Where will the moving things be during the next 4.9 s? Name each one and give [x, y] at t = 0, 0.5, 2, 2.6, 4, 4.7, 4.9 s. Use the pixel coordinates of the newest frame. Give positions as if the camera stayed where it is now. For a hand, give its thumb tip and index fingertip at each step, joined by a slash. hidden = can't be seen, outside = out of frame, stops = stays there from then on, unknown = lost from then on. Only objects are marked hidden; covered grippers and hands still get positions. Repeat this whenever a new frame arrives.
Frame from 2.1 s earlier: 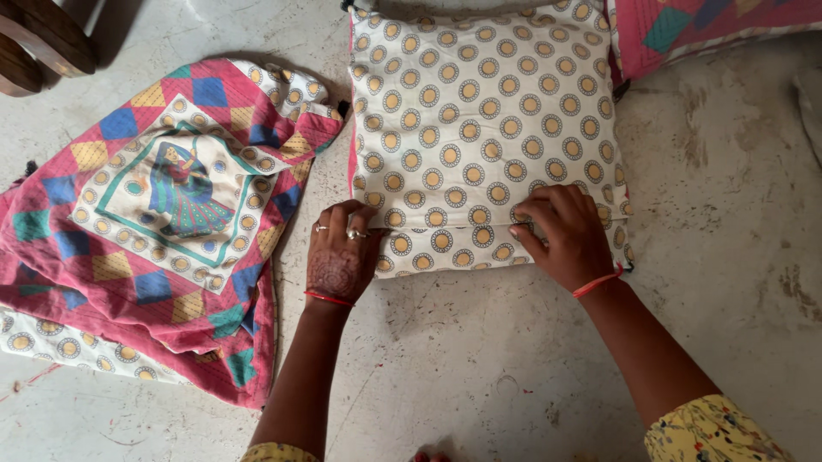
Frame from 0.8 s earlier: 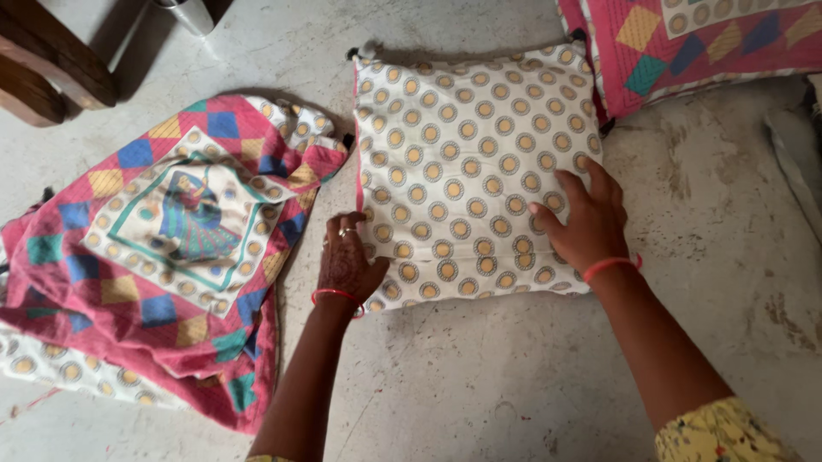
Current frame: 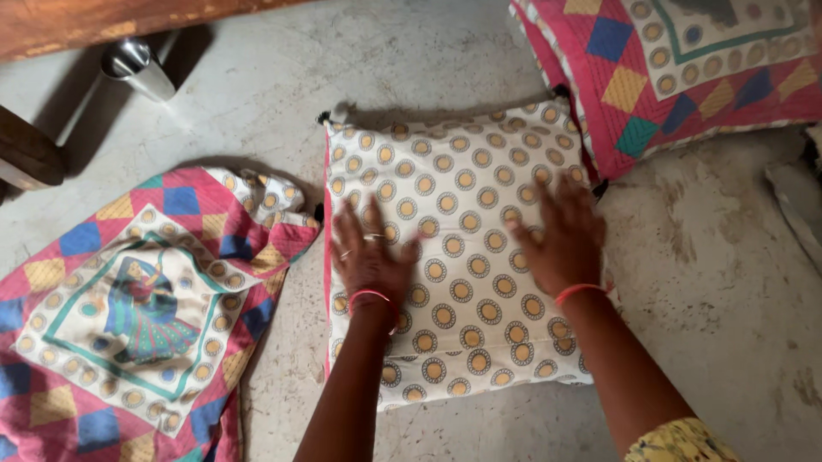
pink patchwork cushion with dancer print: [462, 250] [473, 251] [492, 279] [468, 289] [476, 299] [476, 291] [470, 290]
left hand: [414, 229]/[363, 192] [384, 258]/[344, 259] [323, 316]/[331, 317] [295, 361]/[290, 367] [299, 174]/[336, 177] [308, 157]/[306, 169] [345, 158]/[291, 152]
right hand: [511, 226]/[539, 181] [569, 239]/[575, 247] [491, 454]/[491, 381] [627, 266]/[631, 264] [647, 143]/[646, 134] [671, 113]/[654, 119] [632, 123]/[642, 106]

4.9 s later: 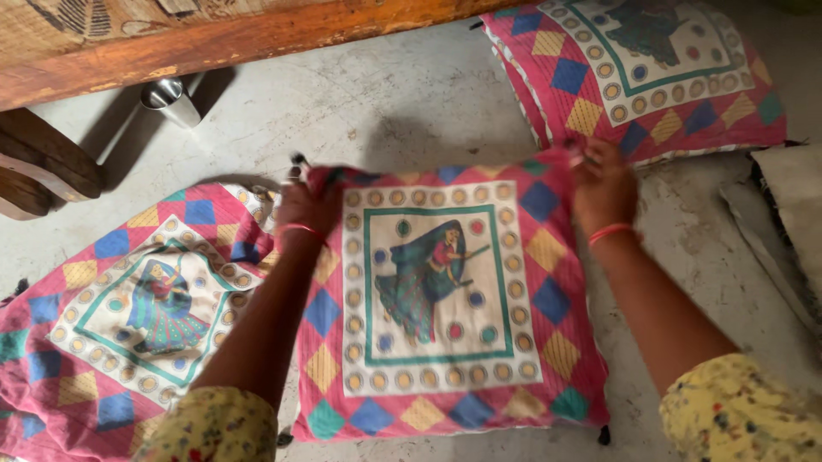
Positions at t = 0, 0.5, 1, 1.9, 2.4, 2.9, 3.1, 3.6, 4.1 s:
pink patchwork cushion with dancer print: [443, 293] [440, 287] [447, 296] [445, 297] [443, 293] [438, 281] [439, 278] [433, 278] [428, 270]
left hand: [342, 179]/[299, 174] [451, 257]/[424, 210] [421, 276]/[390, 233] [382, 298]/[325, 271] [339, 284]/[314, 298] [478, 375]/[451, 289] [466, 412]/[480, 314] [508, 412]/[507, 322] [535, 374]/[528, 351]
right hand: [575, 155]/[584, 142] [468, 250]/[482, 215] [510, 286]/[515, 238] [530, 277]/[570, 241] [536, 263]/[547, 246] [565, 265]/[558, 286] [564, 268]/[548, 284] [581, 275]/[550, 291] [569, 276]/[553, 309]

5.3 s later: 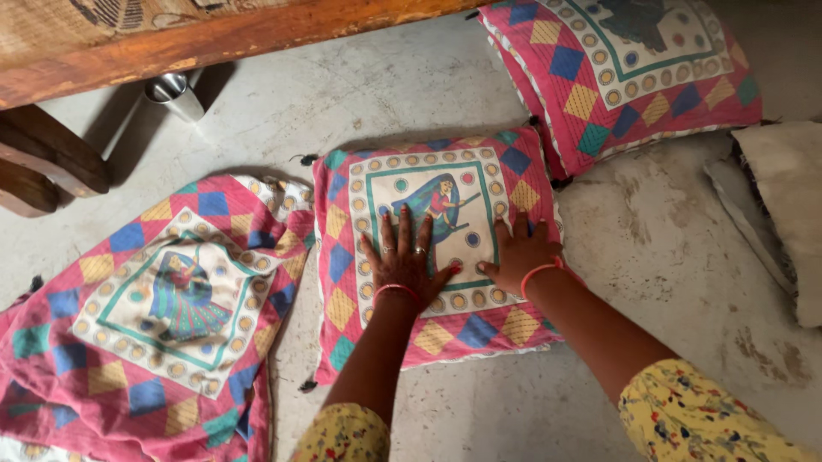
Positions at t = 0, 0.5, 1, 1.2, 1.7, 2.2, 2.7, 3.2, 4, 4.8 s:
pink patchwork cushion with dancer print: [437, 246] [429, 243] [440, 245] [439, 243] [441, 239] [443, 244] [444, 245] [446, 245] [444, 236] [481, 240]
left hand: [459, 266]/[426, 217] [461, 265]/[426, 214] [462, 264]/[428, 215] [461, 264]/[427, 215] [460, 264]/[426, 217] [473, 367]/[456, 321] [457, 362]/[461, 351] [478, 345]/[460, 300] [358, 258]/[324, 258] [380, 233]/[392, 228]
right hand: [480, 269]/[500, 221] [481, 266]/[501, 218] [482, 267]/[504, 219] [481, 266]/[502, 216] [499, 264]/[512, 224] [541, 326]/[550, 297] [538, 343]/[543, 339] [514, 329]/[517, 294] [531, 238]/[561, 218] [567, 198]/[566, 156]

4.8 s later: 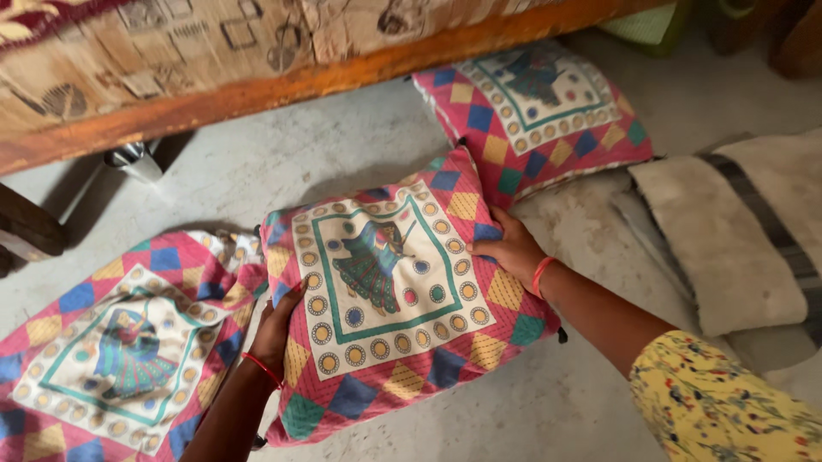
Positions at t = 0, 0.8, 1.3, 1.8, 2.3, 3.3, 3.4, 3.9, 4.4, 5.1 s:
pink patchwork cushion with dancer print: [396, 289] [532, 161] [535, 163] [535, 150] [534, 155] [525, 163] [524, 165] [524, 186] [527, 238] [558, 187]
pink patchwork cushion with dancer print: [537, 109] [537, 109] [537, 109] [537, 109] [537, 109] [480, 58] [482, 58] [530, 62] [533, 100] hidden
left hand: [299, 286]/[316, 281] [469, 155]/[465, 151] [457, 167]/[462, 176] [496, 160]/[477, 153] [486, 155]/[490, 163] [485, 153]/[482, 165] [485, 155]/[483, 167] [481, 176]/[478, 184] [474, 232]/[463, 236] [505, 172]/[454, 152]
right hand: [467, 247]/[468, 210] [640, 131]/[641, 99] [635, 137]/[639, 127] [638, 123]/[647, 103] [662, 117]/[635, 135] [611, 142]/[603, 141] [609, 146]/[600, 145] [609, 166]/[599, 161] [651, 206]/[641, 221] [687, 123]/[697, 101]

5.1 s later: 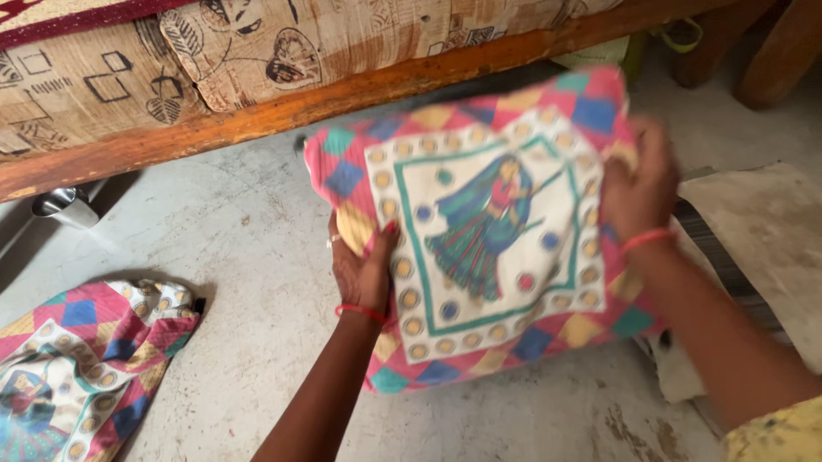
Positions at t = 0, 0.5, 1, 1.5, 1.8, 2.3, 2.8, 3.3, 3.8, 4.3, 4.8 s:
pink patchwork cushion with dancer print: [485, 231] [463, 188] [468, 185] [459, 188] [469, 185] [474, 179] [474, 160] stops
beige cushion with dark stripe: [758, 244] [758, 244] [758, 244] [758, 244] [758, 244] [758, 244] [758, 244] [758, 244] [758, 244] outside outside
left hand: [394, 228]/[346, 202] [419, 176]/[356, 139] [444, 168]/[413, 137] [440, 175]/[408, 144] [479, 283]/[440, 201] [458, 287]/[468, 218] [454, 239]/[473, 191] [495, 272]/[477, 205] [657, 330]/[637, 281] [671, 365]/[645, 321] [676, 331]/[629, 278]
right hand: [617, 162]/[625, 138] [506, 145]/[522, 110] [514, 144]/[525, 118] [508, 157]/[526, 138] [517, 243]/[536, 188] [534, 274]/[538, 200] [528, 242]/[539, 173] [580, 270]/[590, 206] [659, 301]/[711, 245] [704, 318]/[738, 275] [765, 334]/[778, 336]

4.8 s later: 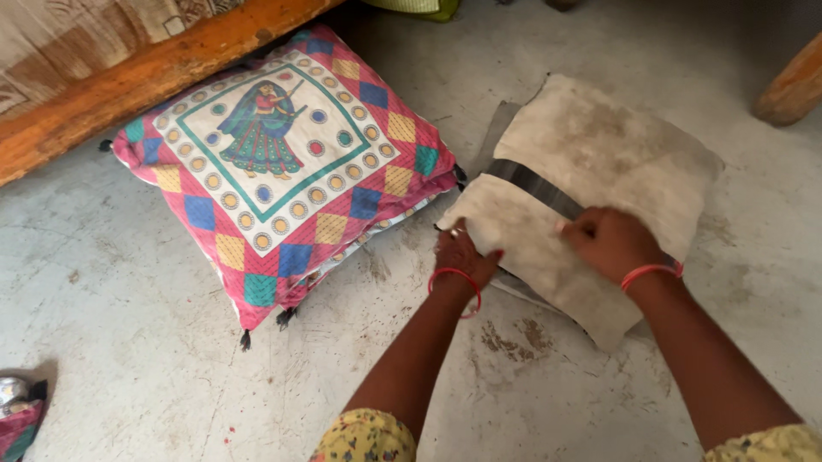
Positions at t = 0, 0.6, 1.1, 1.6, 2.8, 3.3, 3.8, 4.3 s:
beige cushion with dark stripe: [584, 205] [584, 182] [572, 215] [574, 209] [461, 286] [314, 388] outside [196, 440]
left hand: [502, 254]/[457, 218] [497, 189]/[448, 163] [489, 221]/[449, 196] [514, 180]/[465, 171] [390, 351]/[352, 293] outside/[219, 455] outside [199, 360]/[140, 331]
right hand: [562, 232]/[577, 229] [636, 166]/[693, 155] [643, 176]/[697, 158] [637, 167]/[667, 144] [522, 245]/[548, 202] [369, 342]/[384, 287] [232, 408]/[224, 350] [337, 288]/[340, 279]

